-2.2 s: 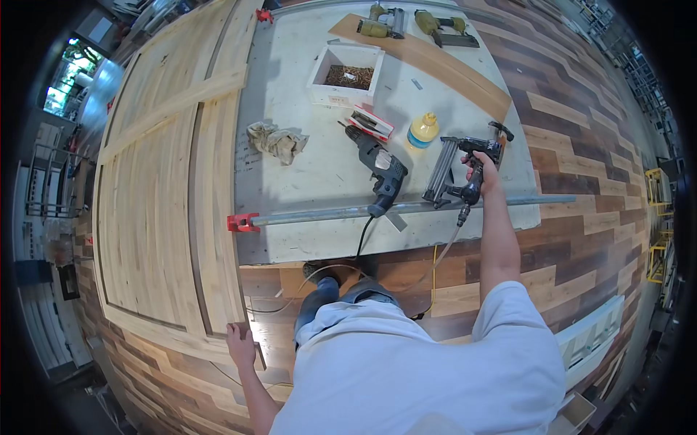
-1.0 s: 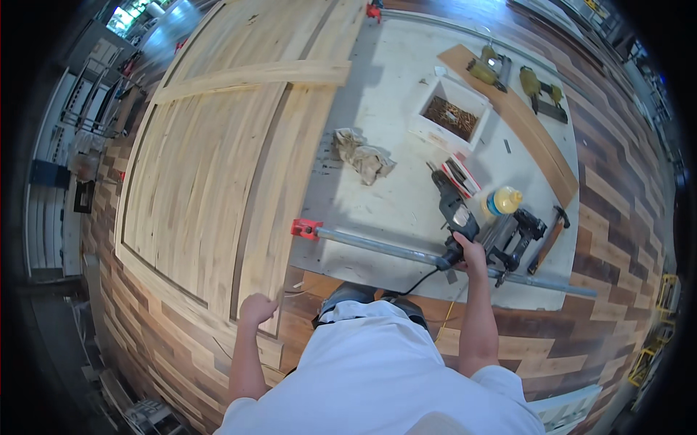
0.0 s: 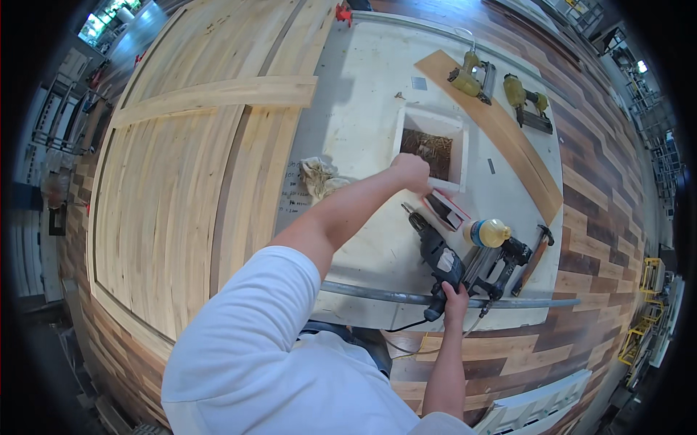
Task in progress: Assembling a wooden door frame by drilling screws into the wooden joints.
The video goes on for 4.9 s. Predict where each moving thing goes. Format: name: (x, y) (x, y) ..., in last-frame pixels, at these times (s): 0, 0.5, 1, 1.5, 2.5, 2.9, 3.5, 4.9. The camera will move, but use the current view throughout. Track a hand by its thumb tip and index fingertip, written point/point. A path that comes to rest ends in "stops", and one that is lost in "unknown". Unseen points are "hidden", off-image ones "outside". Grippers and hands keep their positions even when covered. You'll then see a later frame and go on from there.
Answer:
dark gray corded electric drill: (442, 259) (442, 258) (442, 257) (443, 255) (442, 241) (437, 338) (280, 430) (481, 334)
handful of brass screws: hidden hidden (422, 156) (419, 154) (306, 417) outside outside (420, 139)
left hand: (429, 189)/(414, 183) (412, 173)/(414, 161) (420, 160)/(424, 158) (420, 138)/(423, 145) (288, 406)/(297, 411) outside outside (422, 143)/(424, 139)
right hand: (445, 283)/(448, 280) (446, 283)/(449, 279) (445, 282)/(449, 279) (446, 281)/(449, 277) (454, 278)/(446, 273) (432, 403)/(418, 375) outside (478, 372)/(477, 346)

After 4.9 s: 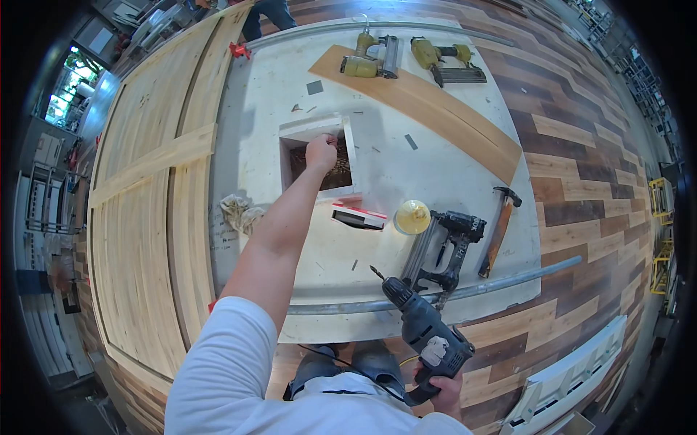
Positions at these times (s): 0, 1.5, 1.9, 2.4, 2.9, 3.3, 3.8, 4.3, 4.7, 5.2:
dark gray corded electric drill: (431, 336) (447, 330) (385, 309) (218, 409) (175, 411) (156, 383) (168, 417) (158, 418) (166, 428) (147, 410)
handful of brass screws: (330, 142) (297, 167) (224, 344) outside outside (138, 364) (126, 277) (122, 272) (111, 286) (111, 286)
single brass screw: hidden hidden hidden hidden hidden hidden hidden hidden (107, 297) (118, 381)
left hand: (332, 146)/(335, 140) (283, 149)/(286, 161) (211, 332)/(218, 342) outside (188, 433)/(189, 434) (129, 357)/(133, 361) (121, 276)/(124, 272) (114, 268)/(115, 261) (106, 295)/(108, 296) (117, 381)/(116, 380)
right hand: (434, 381)/(432, 349) (448, 376)/(444, 351) (403, 362)/(391, 340) outside/(249, 424) outside/(192, 421) (174, 415)/(173, 398) (167, 434)/(175, 423) (153, 430)/(161, 423) outside/(170, 430) (154, 429)/(151, 416)

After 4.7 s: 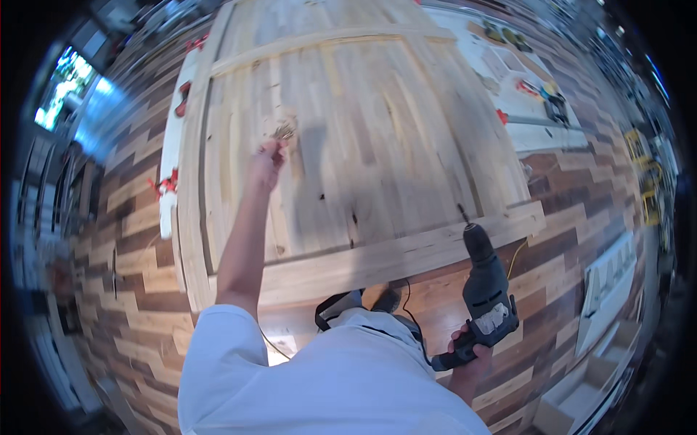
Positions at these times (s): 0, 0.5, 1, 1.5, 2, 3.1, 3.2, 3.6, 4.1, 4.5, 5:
dark gray corded electric drill: (488, 298) (419, 315) (337, 334) (288, 333) (262, 311) (178, 322) (177, 322) (181, 319) (178, 318) stops
single brass screw: (274, 147) (308, 302) (232, 339) (220, 320) (212, 305) (206, 304) (206, 304) (207, 302) (207, 303) (201, 304) (192, 306)
left hand: (272, 143)/(278, 145) (292, 310)/(295, 306) (224, 338)/(227, 333) (213, 318)/(217, 314) (212, 308)/(213, 300) (208, 302)/(204, 302) (208, 302)/(205, 302) (209, 301)/(205, 300) (210, 303)/(205, 302) (161, 322)/(163, 310) (144, 332)/(144, 313)
right hand: (477, 349)/(473, 321) (443, 352)/(437, 316) (367, 368)/(353, 338) (315, 364)/(299, 320) (274, 346)/(271, 297) (172, 349)/(164, 309) (170, 347)/(164, 309) (173, 348)/(168, 305) (169, 346)/(164, 304) (166, 345)/(163, 305) (175, 346)/(177, 316)

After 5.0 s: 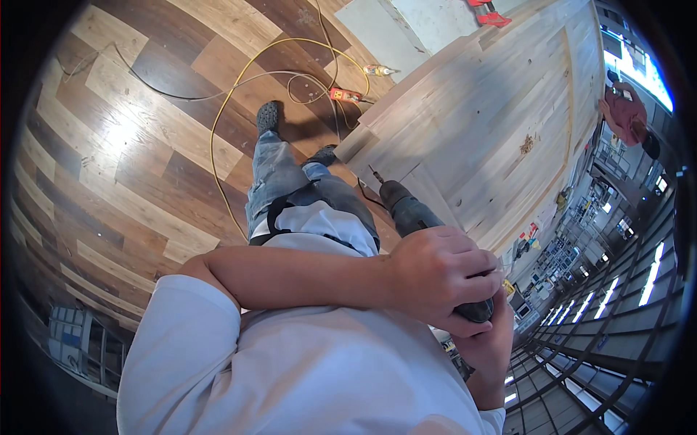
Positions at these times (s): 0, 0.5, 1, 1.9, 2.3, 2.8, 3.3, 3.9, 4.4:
dark gray corded electric drill: (433, 239) (431, 232) (424, 228) (426, 221) (430, 223) (483, 256) (482, 284) (470, 287) (474, 286)
single brass screw: hidden hidden hidden hidden hidden hidden hidden (525, 113) (527, 144)
left hand: (480, 320)/(490, 284) (479, 315)/(489, 279) (473, 314)/(483, 275) (468, 292)/(475, 257) (462, 287)/(478, 245) (345, 157)/(333, 128) (511, 141)/(520, 136) (526, 114)/(525, 112) (526, 138)/(528, 143)
right hand: (453, 317)/(475, 282) (448, 311)/(471, 276) (445, 306)/(465, 274) (460, 289)/(469, 256) (466, 291)/(472, 248) (476, 303)/(493, 282) (469, 307)/(473, 293) (460, 309)/(462, 296) (463, 310)/(467, 293)

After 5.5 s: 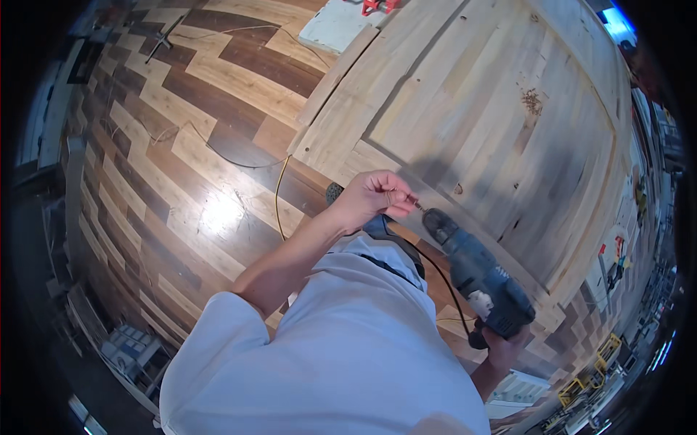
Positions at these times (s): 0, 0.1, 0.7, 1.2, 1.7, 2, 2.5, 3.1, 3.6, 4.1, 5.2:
dark gray corded electric drill: (486, 283) (468, 282) (456, 282) (458, 288) (442, 283) (439, 275) (432, 260) (428, 252) (411, 242) (408, 239) (406, 233)
single brass screw: (411, 199) (397, 215) (361, 209) (359, 209) (365, 205) (363, 192) (368, 190) stops
left hand: (399, 192)/(406, 190) (390, 204)/(396, 202) (349, 202)/(355, 196) (348, 204)/(356, 198) (358, 203)/(369, 203) (359, 194)/(370, 193) (363, 192)/(372, 188) stops
right hand: (488, 330)/(508, 294) (486, 329)/(511, 292) (461, 329)/(488, 285) (461, 335)/(491, 292) (450, 334)/(470, 288) (441, 330)/(467, 282) (448, 316)/(466, 262) (450, 312)/(458, 249) (442, 306)/(444, 233) (436, 305)/(441, 233) (433, 303)/(438, 221)

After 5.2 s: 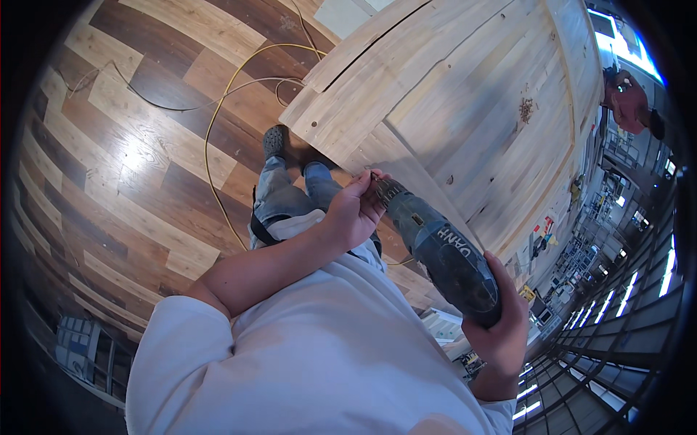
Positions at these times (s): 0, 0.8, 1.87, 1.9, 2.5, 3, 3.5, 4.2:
dark gray corded electric drill: (446, 253) (440, 250) (420, 224) (419, 223) (412, 221) (407, 217) (410, 216) (493, 247)
left hand: (363, 172)/(373, 172) (361, 186)/(368, 186) (473, 302)/(474, 267) (472, 301)/(472, 266) (468, 293)/(457, 261) (459, 294)/(450, 257) (462, 290)/(454, 251) (355, 152)/(372, 156)
right hand: (471, 317)/(487, 254) (470, 315)/(481, 251) (457, 306)/(475, 252) (456, 304)/(474, 251) (454, 293)/(469, 241) (451, 296)/(463, 237) (458, 287)/(463, 227) (506, 310)/(526, 265)

